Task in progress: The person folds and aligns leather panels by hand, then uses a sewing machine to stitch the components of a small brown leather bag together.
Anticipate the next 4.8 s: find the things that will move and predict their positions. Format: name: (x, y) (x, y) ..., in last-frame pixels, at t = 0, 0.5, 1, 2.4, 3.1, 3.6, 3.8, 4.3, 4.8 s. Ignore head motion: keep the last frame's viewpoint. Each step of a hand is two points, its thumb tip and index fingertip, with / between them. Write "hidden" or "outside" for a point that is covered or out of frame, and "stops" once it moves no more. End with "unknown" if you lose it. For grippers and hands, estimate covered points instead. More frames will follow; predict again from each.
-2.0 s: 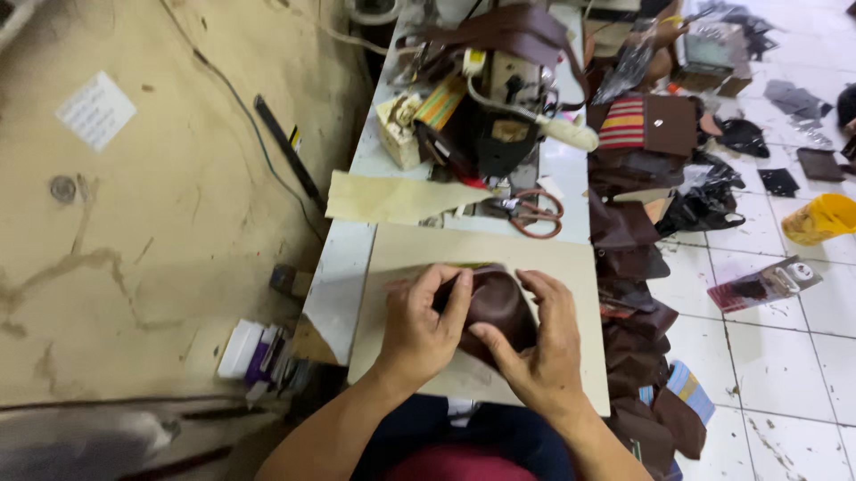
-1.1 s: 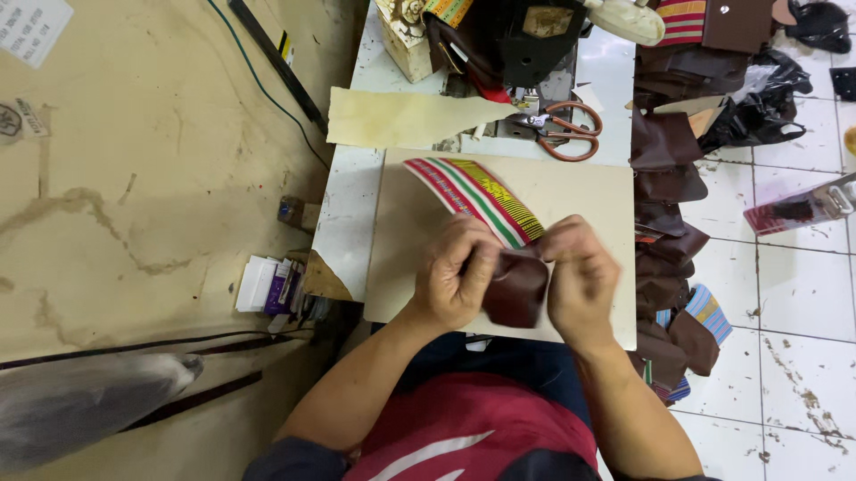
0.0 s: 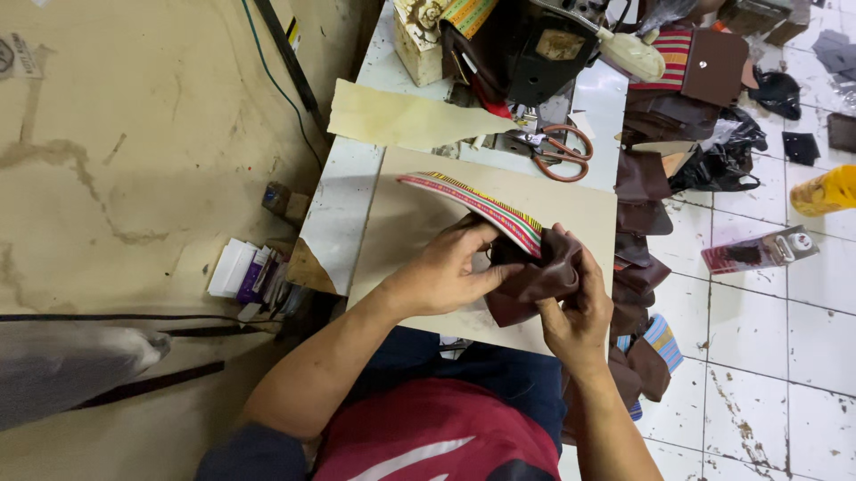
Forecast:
brown leather pouch with striped woven flap: (524, 265) (513, 257) (509, 261) (512, 255) (522, 281) (519, 244) (509, 256) (510, 251) (506, 270)
left hand: (525, 278)/(520, 253) (517, 271)/(501, 261) (512, 267)/(510, 257) (517, 258)/(517, 242) (536, 278)/(522, 284) (536, 269)/(501, 278) (531, 279)/(514, 288) (548, 306)/(494, 283) (503, 279)/(481, 280)
right hand: (534, 288)/(577, 245) (547, 280)/(566, 249) (556, 277)/(556, 276) (542, 275)/(545, 247) (558, 268)/(547, 291) (548, 259)/(538, 270) (560, 253)/(545, 273) (532, 260)/(534, 269) (541, 248)/(534, 261)

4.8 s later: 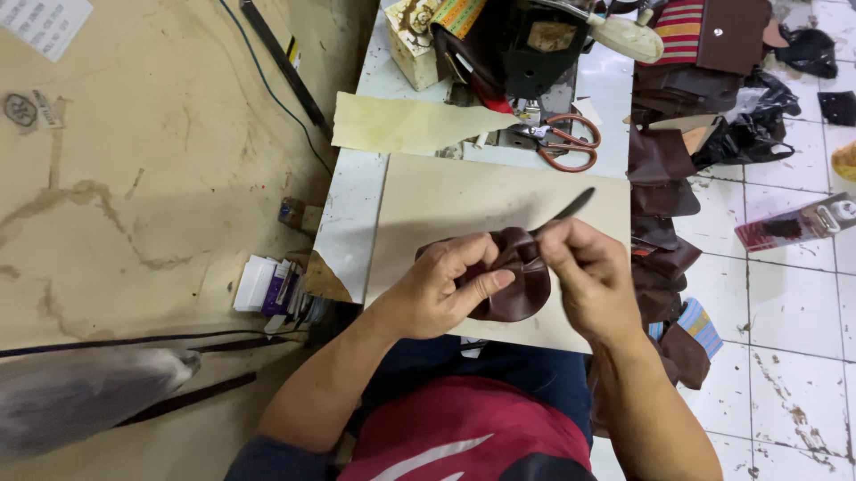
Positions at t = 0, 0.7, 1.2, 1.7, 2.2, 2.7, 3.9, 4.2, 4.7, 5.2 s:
brown leather pouch with striped woven flap: (514, 273) (509, 274) (513, 266) (518, 261) (508, 300) (509, 292) (528, 271) (526, 291) (521, 278) (484, 285)
left hand: (509, 283)/(488, 285) (492, 263)/(479, 266) (502, 262)/(484, 270) (512, 258)/(505, 247) (508, 246)/(503, 244) (506, 244)/(501, 254) (575, 342)/(534, 340) (507, 285)/(494, 244) (529, 276)/(522, 234) (457, 296)/(451, 277)
right hand: (549, 247)/(542, 261) (554, 258)/(552, 273) (547, 260)/(547, 266) (543, 261)/(547, 252) (550, 250)/(531, 252) (518, 272)/(540, 241) (569, 352)/(571, 314) (583, 332)/(574, 307) (562, 303)/(563, 283) (509, 328)/(553, 269)

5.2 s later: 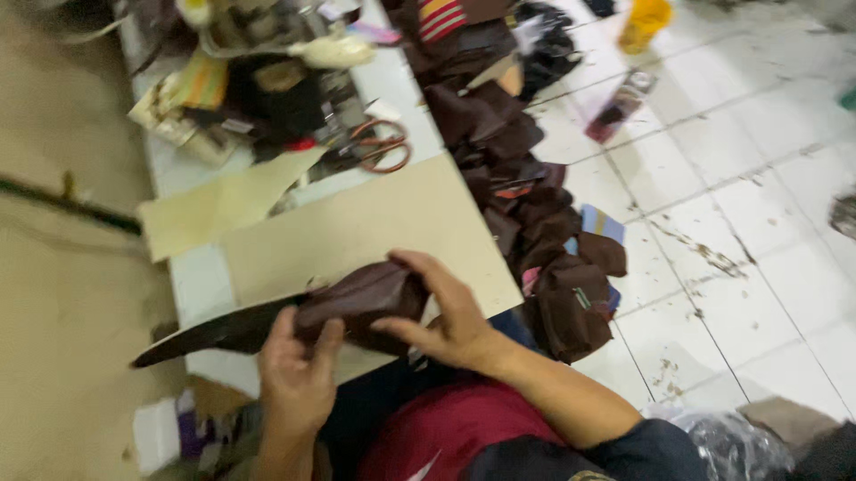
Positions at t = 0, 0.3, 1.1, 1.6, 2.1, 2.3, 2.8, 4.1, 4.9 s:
brown leather pouch with striped woven flap: (350, 307) (359, 309) (358, 328) (342, 333) (333, 316) (346, 306) (341, 312) (336, 307) (331, 304)
left hand: (336, 328)/(327, 312) (374, 353)/(367, 316) (356, 383)/(370, 323) (344, 385)/(356, 302) (363, 361)/(368, 287) (373, 337)/(373, 294) (366, 333)/(362, 291) (385, 329)/(343, 285) (365, 343)/(351, 298)
right hand: (382, 336)/(395, 264) (385, 324)/(407, 245) (382, 329)/(392, 257) (383, 329)/(378, 263) (392, 309)/(384, 262) (394, 301)/(391, 254) (377, 301)/(377, 267) (383, 340)/(371, 257) (393, 344)/(356, 258)

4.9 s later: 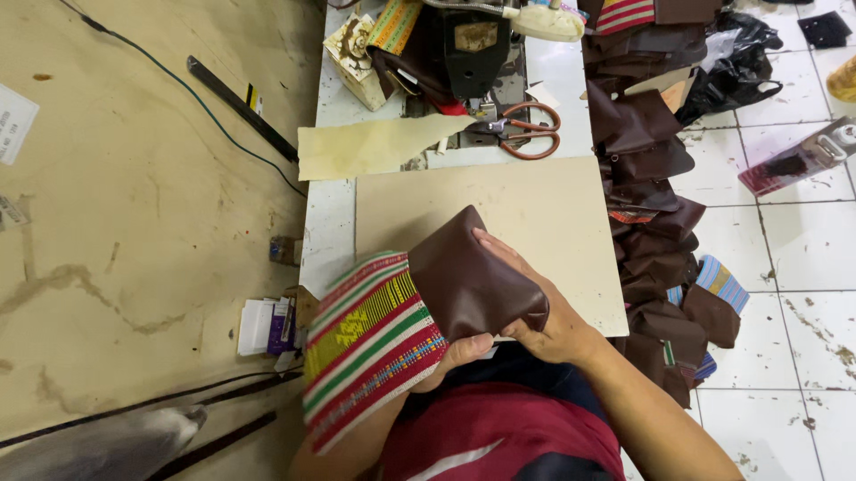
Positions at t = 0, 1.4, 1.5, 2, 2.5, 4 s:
brown leather pouch with striped woven flap: (452, 287) (451, 290) (450, 292) (460, 274) (483, 255) (466, 268)
left hand: (479, 335)/(471, 286) (433, 226)/(460, 228) (431, 215)/(466, 230) (384, 209)/(400, 201) (425, 258)/(389, 243) (377, 283)/(355, 255)
right hand: (505, 345)/(484, 249) (508, 331)/(495, 240) (502, 318)/(492, 254) (502, 265)/(514, 237) (573, 270)/(551, 261) (543, 261)/(548, 229)

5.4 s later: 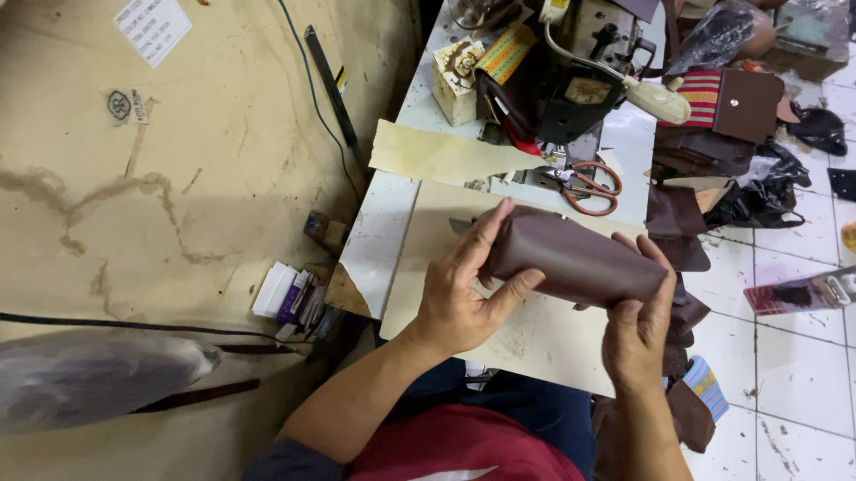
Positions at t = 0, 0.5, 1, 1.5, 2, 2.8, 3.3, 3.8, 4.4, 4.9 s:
brown leather pouch with striped woven flap: (568, 259) (560, 249) (561, 250) (567, 253) (515, 242) (536, 263) (542, 281) (550, 265) (618, 322) outside
left hand: (539, 282)/(507, 204) (489, 281)/(475, 233) (488, 288)/(488, 250) (593, 306)/(542, 223) (558, 284)/(566, 235) (524, 265)/(529, 240) (536, 288)/(493, 264) (508, 261)/(501, 249) (506, 278)/(502, 241) (488, 289)/(489, 268)
right hand: (637, 306)/(653, 247) (588, 277)/(646, 233) (597, 274)/(603, 239) (634, 278)/(601, 247) (582, 302)/(550, 267) (594, 316)/(588, 279) (569, 310)/(610, 275) (587, 286)/(597, 268) (629, 341)/(644, 322) outside

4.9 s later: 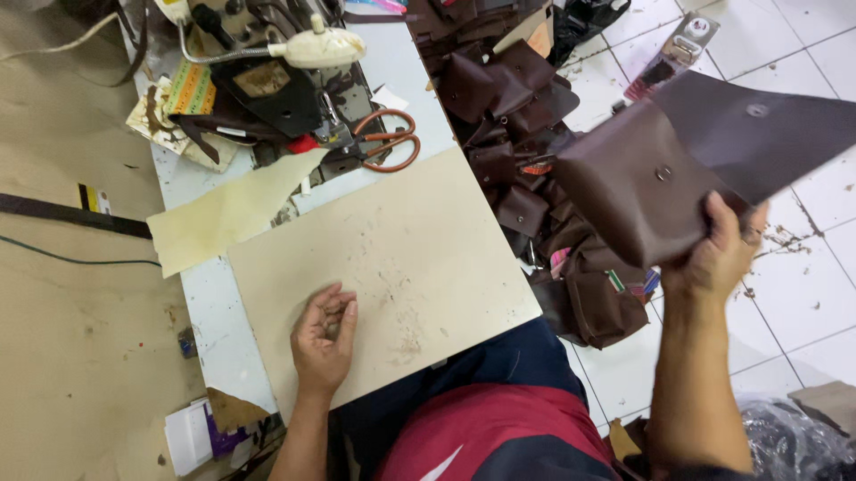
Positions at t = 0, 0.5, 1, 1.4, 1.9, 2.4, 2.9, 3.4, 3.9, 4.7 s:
brown leather pouch with striped woven flap: (662, 174) (668, 27) (598, 231) (590, 235) (539, 51) (565, 56) stops
left hand: (352, 315)/(342, 293) (350, 316)/(340, 296) (353, 320)/(340, 297) (355, 321)/(344, 298) (354, 320)/(344, 298) (361, 315)/(349, 292) (367, 319)/(354, 295) (369, 320)/(357, 298) (370, 322)/(357, 300) (379, 320)/(368, 297)
right hand: (707, 206)/(753, 180) (730, 75)/(753, 60) (633, 258)/(646, 260) (616, 257)/(625, 255) (588, 69)/(563, 81) (530, 296)/(534, 309) (543, 337)/(555, 345) (546, 345)/(551, 348) (551, 350)/(554, 350) (552, 376)/(557, 374)

